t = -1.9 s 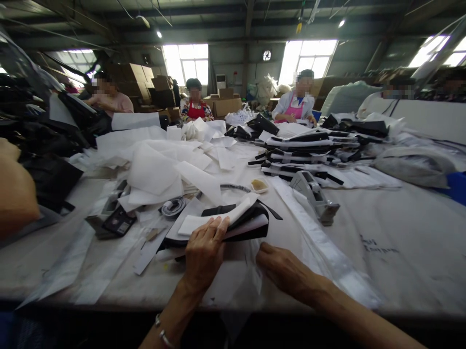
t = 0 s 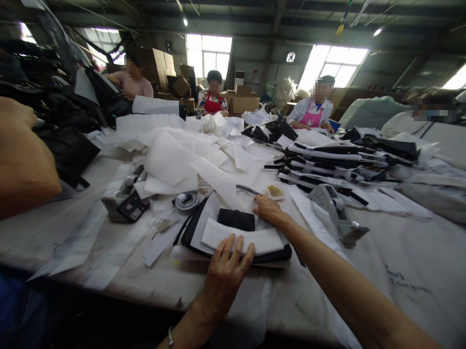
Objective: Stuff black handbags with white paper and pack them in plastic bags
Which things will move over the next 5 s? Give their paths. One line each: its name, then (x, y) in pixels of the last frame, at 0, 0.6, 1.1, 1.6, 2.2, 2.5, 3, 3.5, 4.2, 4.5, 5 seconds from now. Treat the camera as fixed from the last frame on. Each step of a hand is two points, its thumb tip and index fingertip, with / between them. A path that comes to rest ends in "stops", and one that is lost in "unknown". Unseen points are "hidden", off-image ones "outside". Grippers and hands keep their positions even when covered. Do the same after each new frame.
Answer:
clear plastic strip: (256, 296) (256, 296) (256, 296) (256, 296) (274, 286) (278, 290) (264, 288) (272, 296) (276, 296) (276, 301) (286, 294)
left hand: (246, 259)/(253, 246) (247, 260)/(253, 247) (246, 259)/(254, 247) (244, 260)/(254, 247) (263, 261)/(270, 249) (259, 262)/(272, 252) (252, 258)/(271, 251) (252, 258)/(271, 251) (256, 258)/(272, 253) stops
right hand: (256, 209)/(255, 202) (260, 195)/(260, 195) (265, 228)/(263, 222) (272, 254)/(265, 249) (272, 264)/(266, 250) (282, 268)/(282, 256) (273, 300)/(259, 269) (284, 314)/(274, 295) (285, 303)/(282, 311) (273, 309)/(270, 316) (288, 321)/(282, 312)

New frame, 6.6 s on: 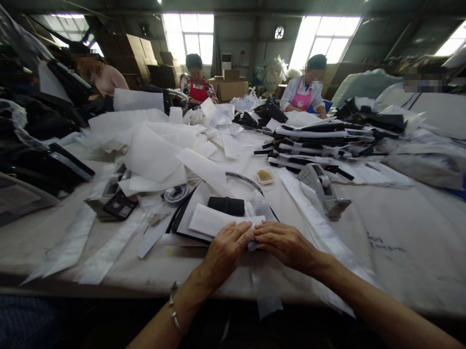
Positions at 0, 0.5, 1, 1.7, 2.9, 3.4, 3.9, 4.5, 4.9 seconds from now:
clear plastic strip: (262, 270) (263, 274) (265, 283) (261, 261) (256, 227) stops
left hand: (245, 241)/(257, 233) (252, 244)/(255, 242) (252, 244)/(260, 239) (248, 245)/(257, 245) (255, 251)/(259, 233) (252, 245)/(259, 234) (252, 245)/(258, 233) (253, 248)/(258, 235) (257, 249)/(258, 235)
right hand: (263, 245)/(253, 242) (264, 246)/(255, 243) (268, 288)/(252, 288) (266, 261)/(254, 266) (266, 203)/(266, 196) unknown

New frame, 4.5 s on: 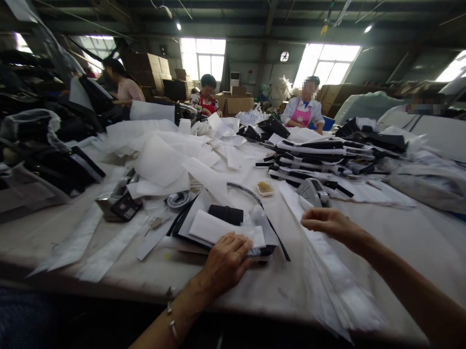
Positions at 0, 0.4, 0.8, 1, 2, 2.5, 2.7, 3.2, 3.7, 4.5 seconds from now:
black handbag with white paper wrapping: (224, 226) (222, 227) (222, 226) (222, 226) (223, 227) (220, 225) (221, 229) (238, 241) (239, 241) (242, 240)
clear plastic strip: (255, 237) (254, 237) (253, 235) (252, 235) (253, 235) (261, 237) (264, 238) (274, 241) stops
left hand: (250, 259)/(255, 245) (253, 260)/(254, 245) (253, 260)/(254, 245) (252, 261)/(254, 245) (253, 261)/(254, 245) (241, 249)/(241, 241) (206, 233)/(207, 220) (220, 232)/(222, 232) (220, 216)/(216, 224) (205, 262)/(213, 254)
right hand: (302, 223)/(303, 228) (249, 229)/(246, 227) (242, 222)/(239, 220) (247, 205)/(243, 201) (248, 203)/(245, 203) (236, 239)/(229, 230) (233, 248)/(229, 228) (227, 289)/(218, 238) (228, 285)/(217, 239) (227, 264)/(216, 242)

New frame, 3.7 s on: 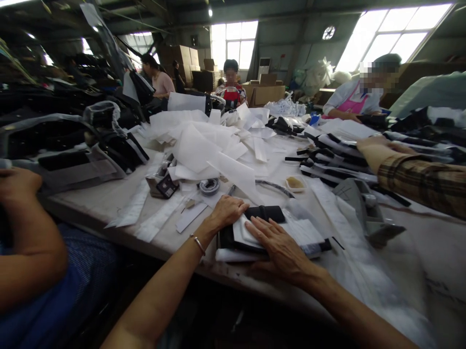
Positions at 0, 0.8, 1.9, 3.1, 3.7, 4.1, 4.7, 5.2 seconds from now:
black handbag with white paper wrapping: (267, 231) (270, 229) (269, 229) (265, 224) (261, 227) (259, 225) (262, 226) (262, 227)
left hand: (248, 204)/(243, 212) (234, 243)/(241, 237) (235, 241)/(248, 230) (234, 245)/(246, 235) stops
right hand: (254, 268)/(245, 225) (253, 249)/(244, 227) (253, 245)/(247, 225) (288, 188)/(290, 184) (249, 209)/(243, 205) (237, 214)/(233, 205) (346, 234)/(345, 233) (345, 237)/(341, 240)

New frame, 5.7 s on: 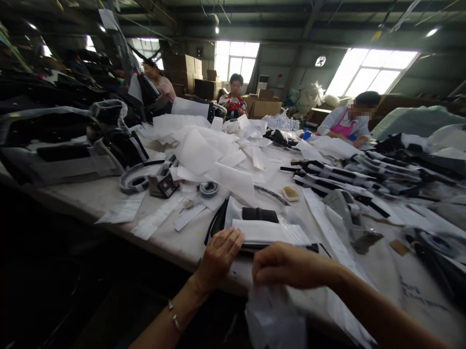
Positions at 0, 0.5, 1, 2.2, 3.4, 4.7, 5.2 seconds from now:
black handbag with white paper wrapping: (258, 230) (255, 229) (255, 231) (263, 231) hidden (261, 219) (258, 218)
clear plastic strip: (296, 235) (293, 235) (289, 235) (295, 239) hidden (291, 218) (273, 212)
clear plastic strip: (273, 305) (245, 228) (242, 216) (244, 229) hidden (231, 225) (215, 224)
right hand: (257, 282)/(257, 288) (241, 200)/(241, 204) (238, 238)/(233, 240) (235, 324)/(230, 303) (319, 186)/(313, 176) (263, 287)/(262, 292) unknown

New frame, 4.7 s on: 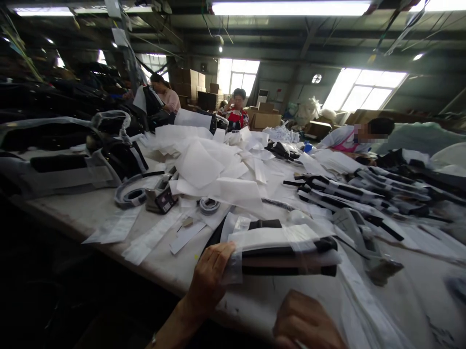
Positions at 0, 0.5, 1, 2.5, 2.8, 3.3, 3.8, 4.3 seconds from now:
black handbag with white paper wrapping: (269, 244) (266, 244) (259, 225) (247, 212) (248, 213) (249, 215) (269, 233) (284, 256)
clear plastic strip: (303, 245) (283, 238) (274, 218) (262, 196) (264, 197) (266, 199) (291, 226) (320, 270)
clear plastic strip: (235, 251) (217, 248) (212, 253) (211, 239) (212, 240) (213, 241) (238, 282) (255, 298)
left hand: (227, 261)/(236, 246) (212, 265)/(219, 251) (215, 255)/(214, 241) (218, 245)/(211, 226) (219, 246)/(212, 227) (219, 247)/(213, 227) (227, 256)/(231, 236) (249, 273)/(259, 260)

